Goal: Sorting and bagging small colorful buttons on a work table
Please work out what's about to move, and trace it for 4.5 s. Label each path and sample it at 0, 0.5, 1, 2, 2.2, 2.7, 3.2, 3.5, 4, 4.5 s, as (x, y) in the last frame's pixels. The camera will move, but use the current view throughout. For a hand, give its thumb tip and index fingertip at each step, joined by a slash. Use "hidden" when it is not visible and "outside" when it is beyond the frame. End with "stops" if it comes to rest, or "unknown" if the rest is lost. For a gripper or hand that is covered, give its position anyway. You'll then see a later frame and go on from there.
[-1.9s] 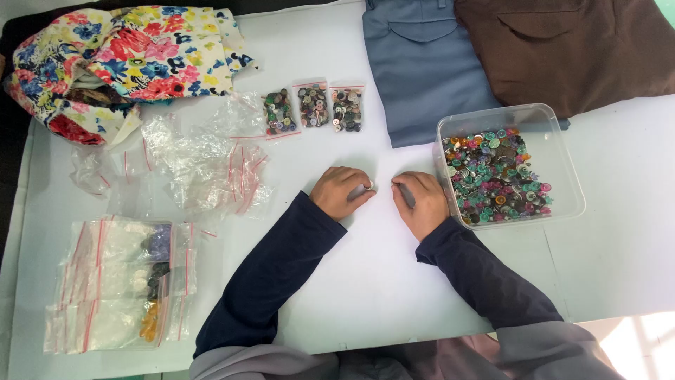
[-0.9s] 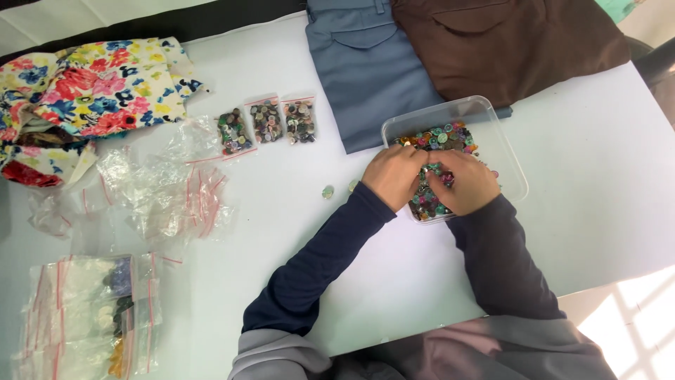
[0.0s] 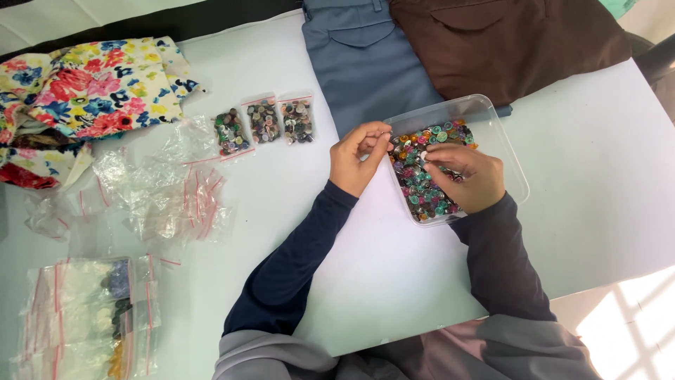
pale green shiny button: (389, 146) (299, 195) (283, 209) stops
pale green shiny button: (424, 156) (364, 199) (304, 202) stops
left hand: (384, 136)/(387, 126) (302, 201)/(296, 190) (285, 214)/(285, 204) (285, 217)/(281, 207) (288, 217)/(281, 200) (288, 216)/(280, 196) (291, 216)/(281, 196) (307, 228)/(299, 210) (422, 206)/(421, 181) (422, 211)/(416, 159)
right hand: (426, 164)/(427, 156) (357, 203)/(354, 198) (301, 208)/(289, 189) (315, 206)/(312, 193) (323, 203)/(318, 190) (326, 201)/(328, 192) (329, 202)/(331, 192) (321, 215)/(323, 198) (436, 187)/(438, 157) (429, 200)/(429, 153)

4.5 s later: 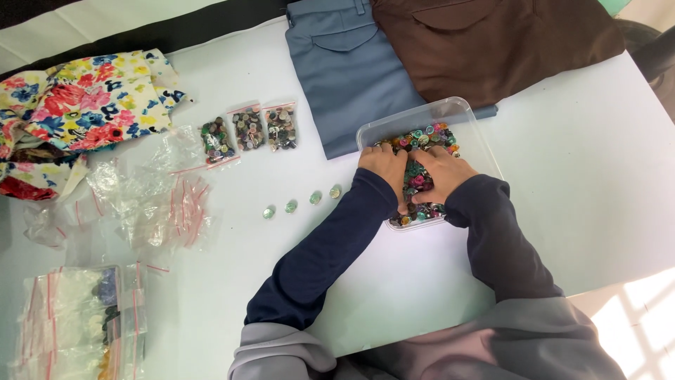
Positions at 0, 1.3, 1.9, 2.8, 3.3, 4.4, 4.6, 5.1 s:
left hand: (404, 214)/(397, 161) (404, 177)/(403, 179) (404, 181)/(404, 168) (411, 189)/(404, 166) (405, 185)/(404, 173) (416, 158)/(412, 154) (412, 158)/(409, 152) (407, 161)/(413, 142)
right hand: (412, 202)/(411, 154) (424, 175)/(427, 163) (434, 167)/(422, 157) (427, 180)/(423, 168) (424, 166)/(419, 154) (436, 156)/(421, 145) (436, 159)/(426, 148) (432, 174)/(425, 160)

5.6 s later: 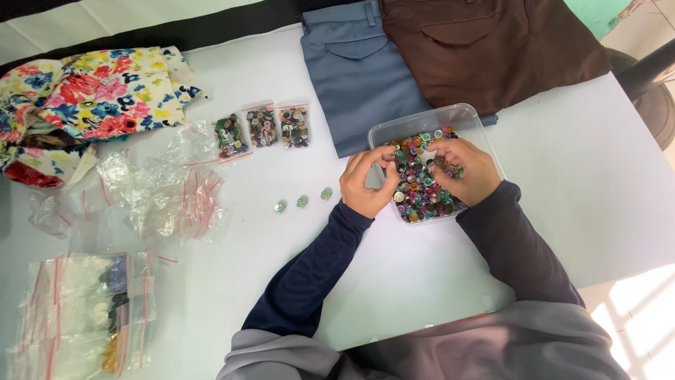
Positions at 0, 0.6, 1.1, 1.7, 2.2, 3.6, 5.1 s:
pale green shiny button: (388, 157) (352, 192) (329, 213) (328, 214) (328, 211) (322, 207) (322, 207)
pale green shiny button: (430, 155) (411, 163) (343, 213) (348, 201) stops
left hand: (390, 162)/(393, 149) (342, 212)/(342, 202) (330, 218)/(327, 212) (328, 217)/(326, 214) (329, 215)/(324, 209) (403, 188)/(398, 188) (287, 219)/(283, 214)
right hand: (434, 171)/(429, 149) (414, 164)/(409, 164) (342, 216)/(345, 213) (348, 208)/(346, 207) (344, 209)/(343, 201) (417, 182)/(413, 166) (417, 154)/(411, 145)

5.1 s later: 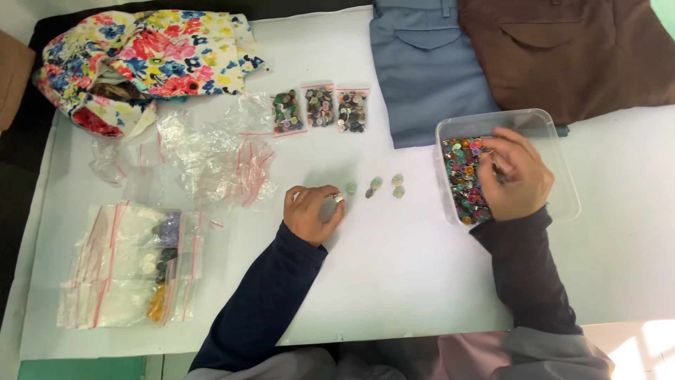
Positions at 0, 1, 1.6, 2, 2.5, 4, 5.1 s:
pale green shiny button: (485, 149) (354, 197) (350, 200) (350, 200) (349, 199) hidden (356, 199)
left hand: (338, 199)/(335, 194) (339, 209)/(335, 202) (333, 206)/(329, 206) (331, 206)/(328, 201) (333, 207)/(332, 201) (439, 204)/(441, 192) (475, 158)/(472, 151)
right hand: (490, 152)/(485, 143) (356, 202)/(355, 201) (374, 196)/(374, 195) (378, 195)/(379, 195) (349, 205)/(344, 201) (452, 197)/(450, 190) (494, 162)/(494, 145)

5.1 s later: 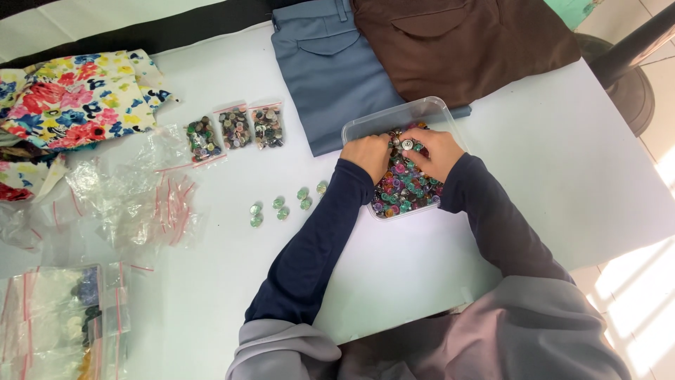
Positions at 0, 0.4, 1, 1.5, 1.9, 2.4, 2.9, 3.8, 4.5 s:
left hand: (387, 150)/(385, 143) (392, 152)/(390, 141) (395, 162)/(396, 151) (389, 169)/(386, 158) (392, 172)/(386, 159) (394, 171)/(388, 163) (386, 155)/(391, 139) (390, 167)/(396, 158) (395, 174)/(398, 152)
right hand: (404, 151)/(400, 135) (413, 142)/(401, 131) (416, 143)/(403, 129) (416, 148)/(402, 133) (410, 162)/(395, 148) (406, 169)/(403, 160) (412, 147)/(406, 140) (409, 156)/(407, 150) (410, 156)/(409, 140)

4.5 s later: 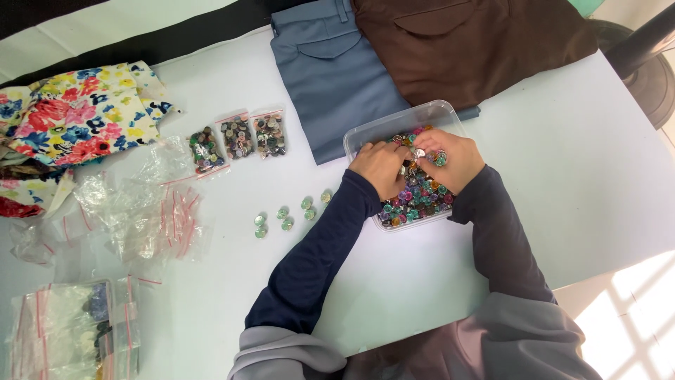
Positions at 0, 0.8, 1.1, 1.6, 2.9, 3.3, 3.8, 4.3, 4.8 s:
pale green shiny button: (403, 169) (234, 213) (236, 244) hidden (212, 252) stops
pale green shiny button: (419, 153) (280, 202) (233, 237) hidden (229, 236) stops
small clear zip bag with red seal: hidden hidden hidden hidden (227, 266) (251, 253) (257, 273) stops
left hand: (402, 178)/(406, 156) (237, 224)/(231, 209) (237, 250)/(232, 242) (240, 250)/(238, 245) (220, 287)/(225, 281) (234, 285)/(230, 267) (261, 248)/(258, 248) (268, 258)/(258, 253) (260, 266)/(265, 242)
right hand: (418, 160)/(416, 144) (283, 207)/(268, 201) (236, 241)/(229, 233) (232, 240)/(230, 238) (236, 280)/(222, 259) (255, 242)/(246, 241) (256, 247)/(251, 237) (250, 262)/(248, 257) (252, 268)/(253, 269)

